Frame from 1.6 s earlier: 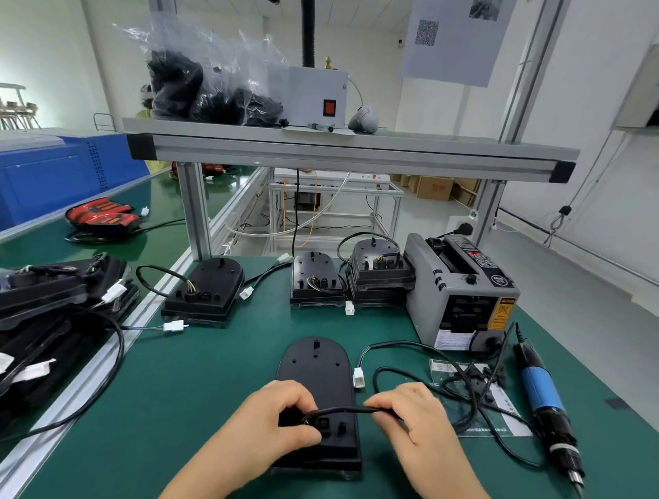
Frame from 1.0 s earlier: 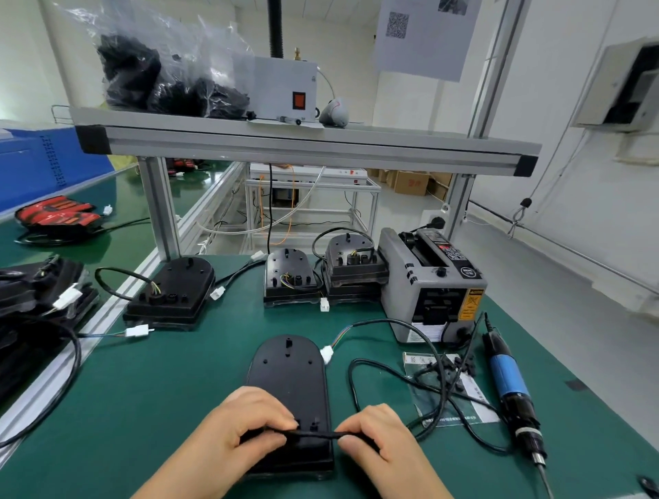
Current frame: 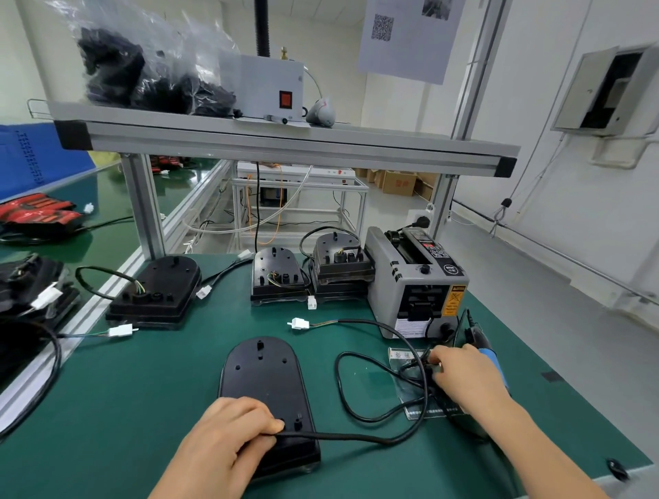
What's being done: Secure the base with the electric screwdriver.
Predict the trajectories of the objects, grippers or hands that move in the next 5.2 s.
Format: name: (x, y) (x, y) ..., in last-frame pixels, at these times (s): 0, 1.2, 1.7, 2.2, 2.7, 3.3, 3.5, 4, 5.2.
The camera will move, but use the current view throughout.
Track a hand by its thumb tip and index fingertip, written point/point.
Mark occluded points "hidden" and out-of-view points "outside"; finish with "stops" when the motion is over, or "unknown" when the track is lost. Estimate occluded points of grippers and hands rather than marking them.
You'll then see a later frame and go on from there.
black cable with white connector: (426, 391) (422, 387) (418, 390) (418, 391) (420, 394) (419, 392) (419, 392) (416, 391) (412, 393)
small black cable clamp: hidden (321, 393) (288, 422) (291, 422) (292, 427) (291, 423) (290, 422) (282, 429) hidden
left hand: (278, 443)/(280, 441) (285, 425)/(288, 424) (278, 431)/(283, 427) (287, 432)/(288, 425) (284, 434)/(284, 436) (281, 425)/(285, 425) (277, 426)/(279, 423) (269, 421)/(274, 422) (273, 442)/(273, 438)
right hand: (440, 361)/(428, 351) (329, 398)/(316, 387) (288, 432)/(288, 424) (289, 431)/(289, 428) (289, 442)/(290, 437) (294, 434)/(293, 427) (289, 428)/(292, 425) (288, 426)/(294, 424) (281, 440)/(271, 436)

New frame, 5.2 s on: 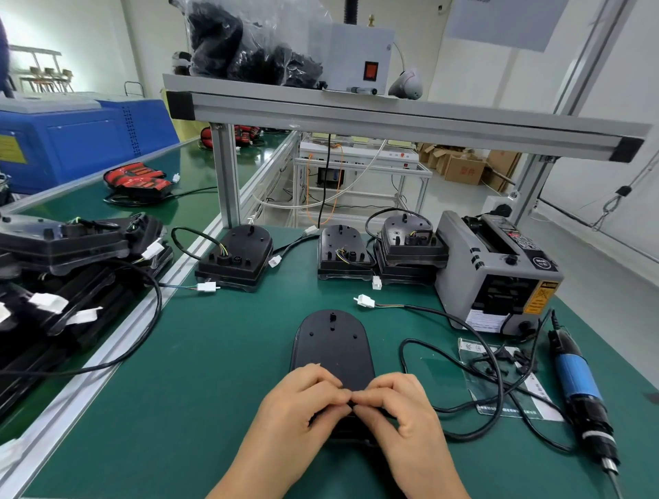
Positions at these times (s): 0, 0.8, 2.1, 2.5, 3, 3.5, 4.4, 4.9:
black cable with white connector: (500, 385) (506, 389) (496, 372) stops
left hand: (348, 406)/(349, 402) (351, 398)/(350, 401) (353, 425)/(356, 409) (366, 390)/(350, 396) (365, 389)/(363, 376) (358, 393)/(357, 388) (355, 396)/(358, 392) (358, 397)/(352, 400)
right hand: (354, 406)/(346, 400) (503, 337)/(489, 329) (349, 388)/(357, 391) (348, 387)/(354, 387) (357, 389)/(363, 392) (348, 391)/(356, 393) (348, 394)/(356, 394) (349, 390)/(351, 390)

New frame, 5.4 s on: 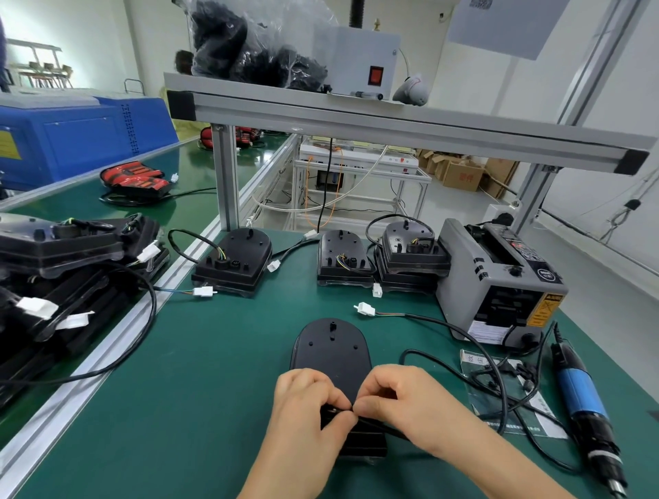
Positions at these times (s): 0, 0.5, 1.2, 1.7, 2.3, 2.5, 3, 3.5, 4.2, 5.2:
black cable with white connector: (504, 391) (504, 393) (504, 392) (503, 395) (488, 437) (492, 431) (494, 423) (486, 432) (489, 414) (496, 423)
left hand: (355, 409)/(353, 416) (348, 404)/(351, 412) (347, 409)/(353, 417) (342, 411)/(343, 408) (336, 398)/(349, 403) (337, 402)/(349, 406) (337, 405)/(350, 406) (339, 409)/(350, 405) (335, 413)/(346, 408) (346, 424)/(347, 427)

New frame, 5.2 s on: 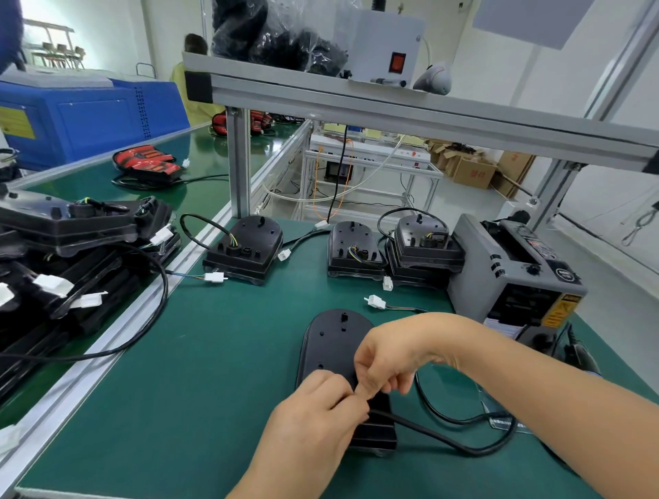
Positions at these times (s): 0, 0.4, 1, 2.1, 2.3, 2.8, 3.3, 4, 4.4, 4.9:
black cable with white connector: (513, 422) (514, 434) (527, 416) (528, 406) (529, 408) (492, 383) (435, 417) (432, 413) stops
blue and black electric screwdriver: (582, 360) (582, 360) (582, 360) (625, 393) (630, 374) (515, 299) (446, 283) (430, 274) (427, 273) (412, 281)
right hand: (352, 395)/(366, 390) (353, 391)/(367, 394) (402, 343)/(411, 357) (580, 387)/(600, 393) (592, 337)/(578, 358) (510, 252)/(499, 256) (439, 245)/(444, 240) (415, 243)/(412, 239) (410, 244)/(407, 243) (382, 261)/(375, 242)

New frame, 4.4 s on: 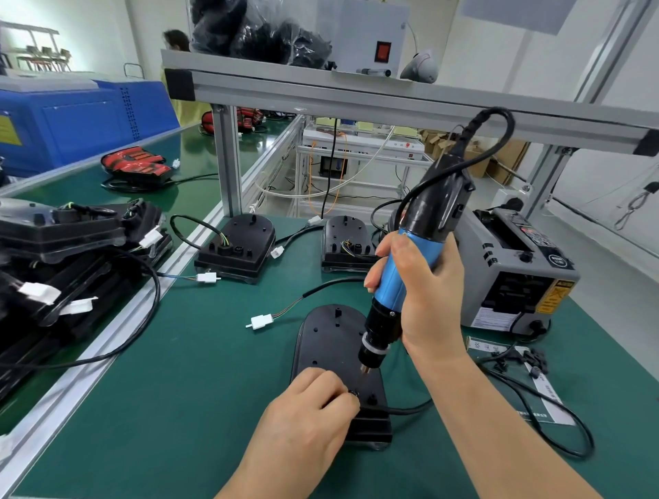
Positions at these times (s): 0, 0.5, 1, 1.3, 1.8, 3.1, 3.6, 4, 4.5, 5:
black cable with white connector: (425, 405) (424, 409) (422, 412) (422, 414) (421, 414) (463, 361) stops
blue and black electric screwdriver: (409, 265) (389, 275) (384, 279) (386, 281) (383, 277) (620, 397) (594, 392) (601, 393) (599, 387) (596, 381)
left hand: (345, 411)/(351, 414) (345, 411)/(349, 417) (344, 408)/(348, 416) (341, 411)/(347, 418) (343, 411)/(348, 417) (354, 390)/(348, 420) (352, 397)/(349, 416) (359, 391)/(349, 414) stops
right hand: (395, 236)/(394, 235) (366, 254)/(360, 236) (360, 257)/(356, 243) (360, 259)/(355, 240) (348, 261)/(350, 246) (574, 363)/(611, 372) (549, 352)/(599, 349) (557, 355)/(599, 350) (528, 300)/(528, 312) (521, 293)/(532, 299)

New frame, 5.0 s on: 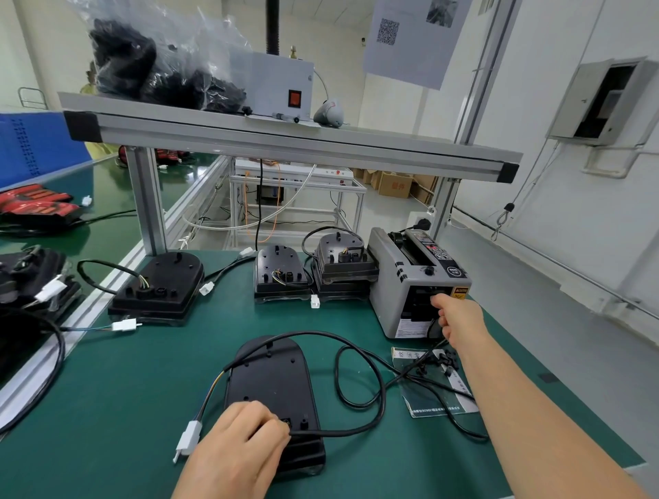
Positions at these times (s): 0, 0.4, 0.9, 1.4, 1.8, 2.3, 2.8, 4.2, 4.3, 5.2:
black cable with white connector: (376, 370) (375, 369) (374, 369) (353, 354) (353, 354) (353, 354) (353, 354) (353, 354) (353, 354) (363, 360)
left hand: (288, 418)/(282, 440) (285, 419)/(280, 442) (290, 419)/(290, 433) (232, 396)/(239, 377) (239, 398)/(237, 365) (239, 399)/(239, 366) (238, 398)/(238, 364) (200, 459)/(249, 400) (199, 460)/(249, 396) (209, 392)/(203, 395)
right hand: (431, 302)/(438, 306) (430, 299)/(442, 308) (410, 312)/(418, 323) (254, 379)/(260, 379) (245, 386)/(251, 389) (247, 387)/(260, 392) (247, 384)/(260, 392) (291, 375)/(260, 373) (292, 375)/(261, 373) (314, 450)/(325, 419)

